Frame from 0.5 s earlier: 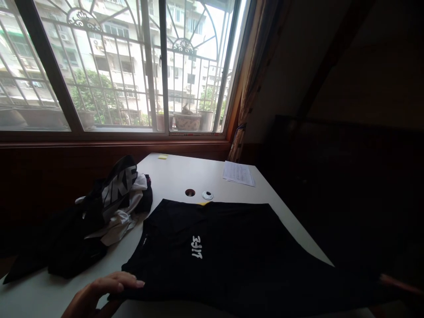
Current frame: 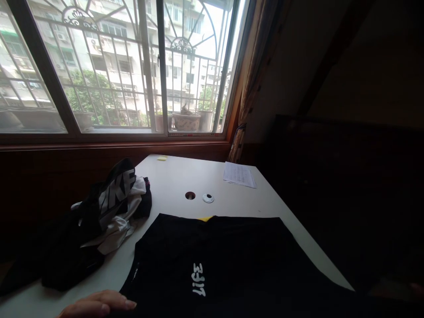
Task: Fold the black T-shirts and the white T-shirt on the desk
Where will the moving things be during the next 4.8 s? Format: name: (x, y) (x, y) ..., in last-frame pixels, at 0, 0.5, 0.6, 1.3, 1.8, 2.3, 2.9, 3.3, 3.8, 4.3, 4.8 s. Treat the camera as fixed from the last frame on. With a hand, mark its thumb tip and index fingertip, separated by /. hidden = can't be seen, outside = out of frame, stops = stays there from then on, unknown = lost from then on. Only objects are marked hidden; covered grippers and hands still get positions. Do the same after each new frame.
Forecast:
black T-shirt with yellow and white print: hidden (229, 252) (227, 248) (219, 245) (215, 244) (218, 246) (218, 247) (218, 246) (218, 249) (217, 262) (218, 264)

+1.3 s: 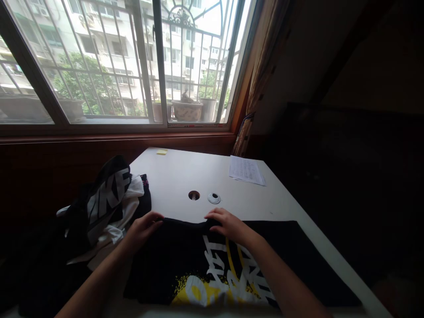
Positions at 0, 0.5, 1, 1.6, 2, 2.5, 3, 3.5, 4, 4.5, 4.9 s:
black T-shirt with yellow and white print: (232, 261) (228, 261) (229, 259) (229, 258) (228, 257) (228, 258) (228, 275) (228, 276) (227, 274) (226, 273) (229, 274)
left hand: (163, 223)/(163, 220) (159, 225)/(160, 224) (164, 218)/(162, 219) (162, 216)/(162, 216) (161, 218)/(165, 214) (176, 240)/(181, 222) (166, 255)/(174, 235) (215, 234)/(220, 221) (218, 229)/(216, 230) (213, 225)/(213, 226) (235, 251)/(240, 236)
right hand: (212, 230)/(204, 219) (216, 228)/(215, 227) (209, 221)/(209, 221) (213, 219)/(213, 214) (240, 222)/(239, 215) (276, 230)/(277, 223) (302, 245)/(303, 233) (295, 232)/(293, 232) (298, 228)/(297, 222) (295, 224)/(292, 217) (268, 239)/(264, 226)

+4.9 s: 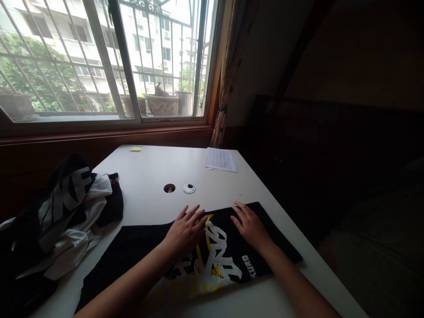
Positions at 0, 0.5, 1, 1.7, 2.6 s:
left hand: (204, 231)/(209, 218) (191, 249)/(198, 227) (130, 266)/(139, 241) (89, 280)/(96, 260) (121, 230)/(130, 219)
right hand: (235, 217)/(232, 207) (255, 227)/(253, 213) (260, 228)/(256, 215) (261, 228)/(257, 216) (262, 230)/(258, 218)

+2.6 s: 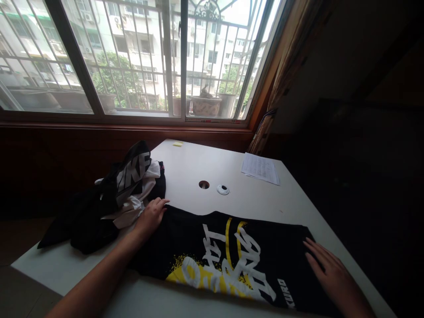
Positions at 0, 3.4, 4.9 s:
black T-shirt with yellow and white print: (224, 254) (240, 272) (238, 256)
left hand: (164, 208)/(170, 202) (148, 205)/(151, 193) (154, 268)/(172, 255)
right hand: (308, 259)/(303, 244) (380, 263)/(379, 252) (228, 286)/(221, 284)

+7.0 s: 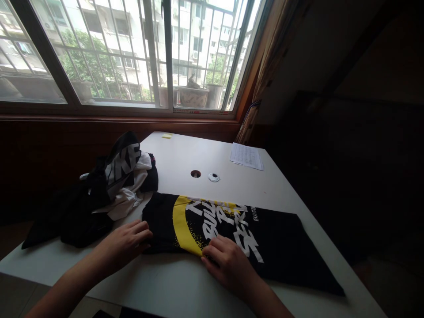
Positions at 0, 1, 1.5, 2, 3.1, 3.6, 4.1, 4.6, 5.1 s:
left hand: (145, 242)/(151, 241) (141, 251)/(146, 248) (138, 243)/(146, 243) unknown
right hand: (206, 258)/(204, 258) (186, 241)/(185, 242) (186, 243)/(184, 243) (173, 238)/(174, 235) (175, 254)/(176, 249) (178, 259)/(173, 250) (209, 228)/(205, 214) (267, 219)/(266, 207) (238, 233)/(238, 215)

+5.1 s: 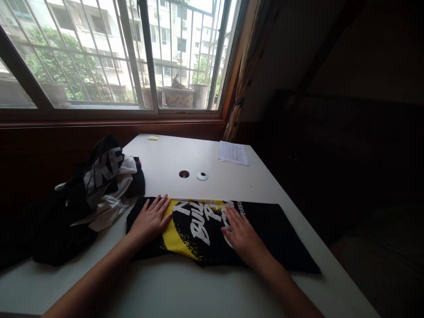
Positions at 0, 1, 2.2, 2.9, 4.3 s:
left hand: (172, 215)/(172, 199) (204, 265)/(204, 253) (206, 262)/(205, 262) (204, 257)/(210, 242) (163, 202)/(164, 189)
right hand: (226, 228)/(226, 210) (262, 262)/(257, 264) (256, 255)/(246, 259) (327, 265)/(317, 265) (275, 212)/(275, 204)

